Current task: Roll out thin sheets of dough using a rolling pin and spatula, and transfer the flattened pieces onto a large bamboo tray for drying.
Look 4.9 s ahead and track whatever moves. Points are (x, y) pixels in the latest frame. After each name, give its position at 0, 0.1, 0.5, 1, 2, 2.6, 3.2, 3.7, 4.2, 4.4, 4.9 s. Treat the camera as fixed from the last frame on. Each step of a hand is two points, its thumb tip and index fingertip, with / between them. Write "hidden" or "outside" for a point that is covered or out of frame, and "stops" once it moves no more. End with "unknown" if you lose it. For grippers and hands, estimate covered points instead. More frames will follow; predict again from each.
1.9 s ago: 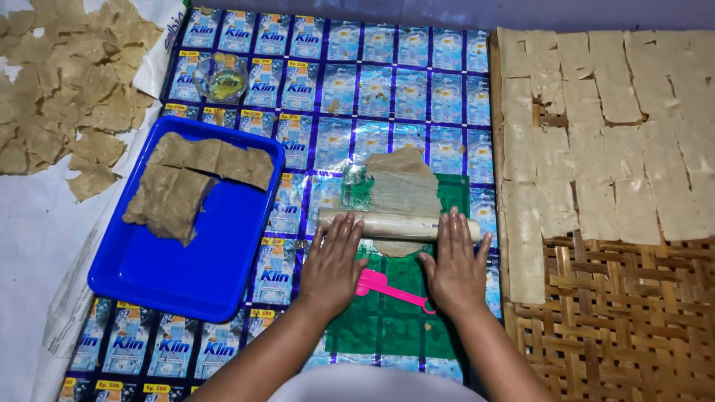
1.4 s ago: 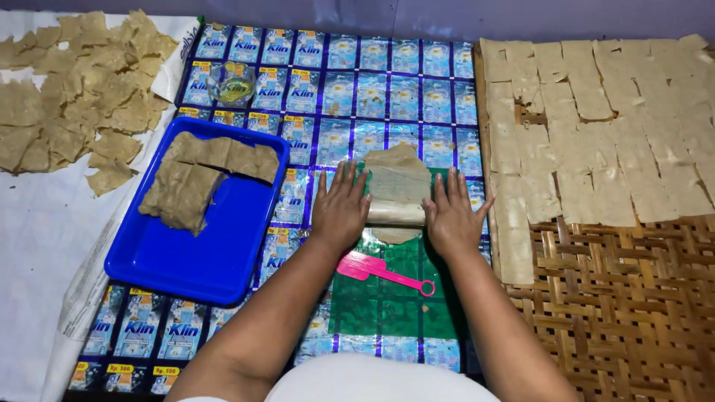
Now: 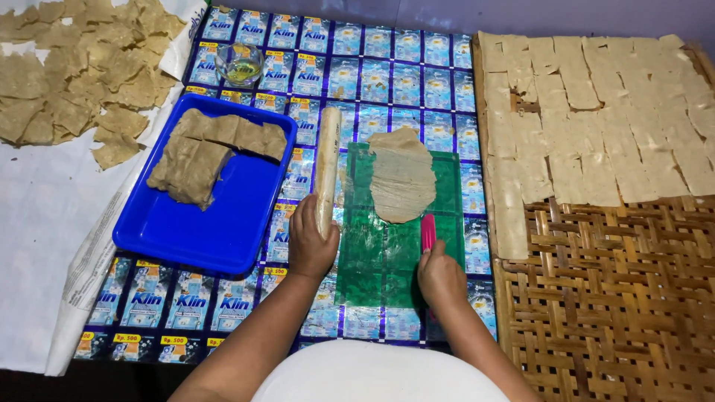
pink plastic spatula: (429, 250) (426, 248) (424, 236) (425, 207) (413, 224) (390, 245) (394, 211) (395, 171) (481, 150) (481, 151) (454, 147)
right hand: (427, 252)/(433, 255) (423, 248)/(430, 253) (423, 233)/(428, 235) (424, 204)/(429, 205) (413, 226)/(418, 229) (392, 245)/(401, 241) (395, 205)/(401, 208) (397, 168)/(402, 171) (472, 158)/(470, 161) (472, 160)/(469, 162) (444, 160)/(444, 159)

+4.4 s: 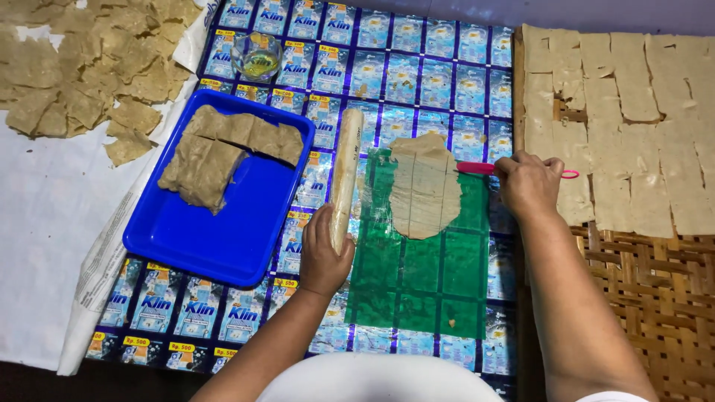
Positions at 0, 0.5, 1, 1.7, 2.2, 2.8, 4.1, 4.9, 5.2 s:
pink plastic spatula: (515, 171) (484, 166) (486, 186) (490, 225) (452, 234) (481, 260) (470, 208) (488, 222) (498, 221)
rectangular dough piece: hidden hidden hidden hidden hidden (427, 191) (427, 191) (416, 202) (411, 213)
left hand: (348, 237)/(334, 209) (348, 237)/(333, 210) (347, 237)/(333, 210) (345, 237)/(331, 210) (345, 237)/(331, 210) (345, 237)/(330, 210) (387, 241)/(393, 212) (382, 186)/(400, 191) (389, 201)/(397, 202)
right hand: (503, 174)/(500, 176) (472, 172)/(471, 172) (474, 191)/(472, 189) (480, 231)/(476, 231) (444, 238)/(437, 232) (473, 256)/(464, 236) (459, 199)/(462, 203) (481, 233)/(489, 210) (475, 240)/(486, 222)

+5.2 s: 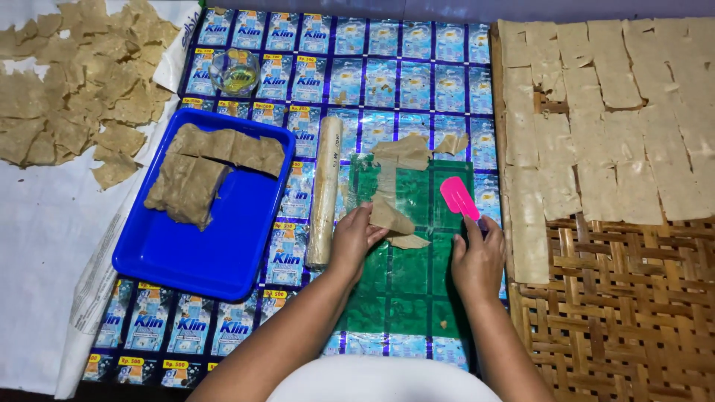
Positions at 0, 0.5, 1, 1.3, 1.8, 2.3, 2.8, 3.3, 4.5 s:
pink plastic spatula: (475, 219) (485, 235) (485, 235) (485, 235) (485, 235) (485, 235) (485, 235) (485, 235) (468, 233)
rectangular dough piece: (390, 216) (437, 264) (487, 287) (540, 257) (563, 244) (570, 247) (571, 249) (564, 248) (571, 251)
left hand: (366, 204)/(376, 206) (436, 229)/(436, 246) (473, 251)/(468, 247) (458, 259)/(457, 247) (420, 264)/(426, 250) (412, 264)/(420, 251) (408, 261)/(416, 250) (409, 264)/(416, 250) (378, 264)/(385, 250)
right hand: (456, 239)/(465, 220) (490, 235)/(446, 239) (512, 270)/(496, 272) (559, 234)/(545, 232) (593, 233)/(590, 231) (599, 236)/(588, 228) (599, 246)/(593, 236) (588, 240)/(585, 235) (474, 252)/(470, 231)

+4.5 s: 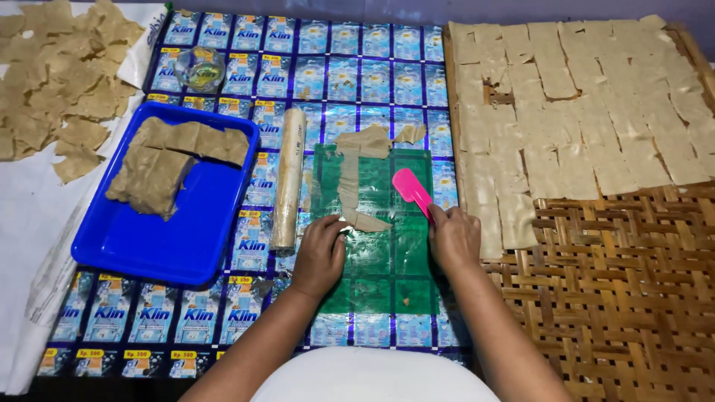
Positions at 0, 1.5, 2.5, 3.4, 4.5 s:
wooden rolling pin: (288, 179) (288, 179) (288, 179) (360, 174) (363, 183)
pink plastic spatula: (426, 205) (426, 152) (405, 178) (354, 248) (354, 248)
left hand: (342, 237)/(349, 224) (326, 223)/(329, 209) (350, 177)/(359, 163) (333, 189)/(349, 154) (351, 175)/(342, 145)
right hand: (435, 228)/(431, 209) (431, 164)/(428, 156) (417, 201)/(401, 184) (390, 151)/(393, 136) (392, 184)/(414, 153)

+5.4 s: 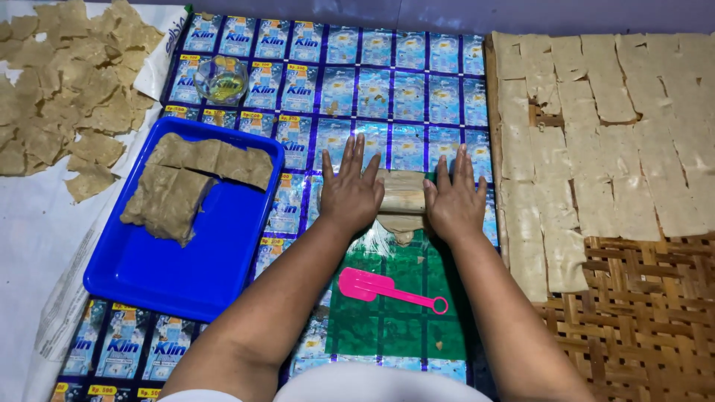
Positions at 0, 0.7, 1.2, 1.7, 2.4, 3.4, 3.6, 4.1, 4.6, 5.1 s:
wooden rolling pin: (400, 200) (400, 224) (398, 215) (396, 245) (398, 191) (393, 215) (392, 223) (389, 228) (389, 225) (386, 235)
left hand: (379, 179)/(377, 155) (383, 234)/(381, 203) (373, 203)/(368, 178) (363, 265)/(363, 231) (370, 145)/(361, 119) (362, 183)/(354, 153) (361, 198)/(356, 172) (361, 213)/(357, 184) (364, 209)/(356, 180) (354, 241)/(348, 207)
right hand: (427, 180)/(442, 158) (425, 245)/(451, 209) (427, 196)/(441, 176) (425, 269)/(450, 234) (428, 150)/(445, 132) (430, 183)/(444, 162) (431, 196)/(437, 176) (430, 214)/(438, 189) (428, 206)/(435, 182) (422, 240)/(442, 209)

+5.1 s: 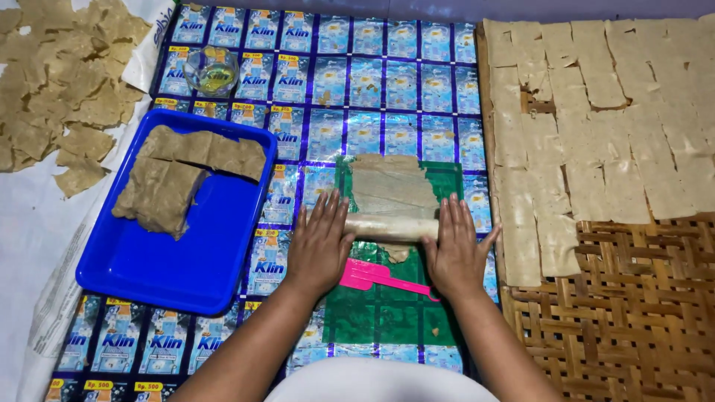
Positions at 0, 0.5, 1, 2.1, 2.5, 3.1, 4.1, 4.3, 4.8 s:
wooden rolling pin: (387, 229) (390, 189) (380, 222) (309, 185) stops
pink plastic spatula: (388, 280) (388, 280) (388, 282) (481, 180) (464, 175) (418, 174) (477, 238) (462, 237) (421, 240)
left hand: (354, 235)/(348, 201) (367, 141)/(355, 111) (353, 248)/(342, 216) (310, 234)/(288, 210) stops
right hand: (423, 234)/(443, 202) (431, 141)/(446, 117) (399, 250)/(401, 235) (471, 181)/(466, 181) (453, 175)/(448, 175) (410, 176)/(406, 174) (469, 237)/(464, 237) (455, 235)/(451, 236) (411, 238)/(410, 236)

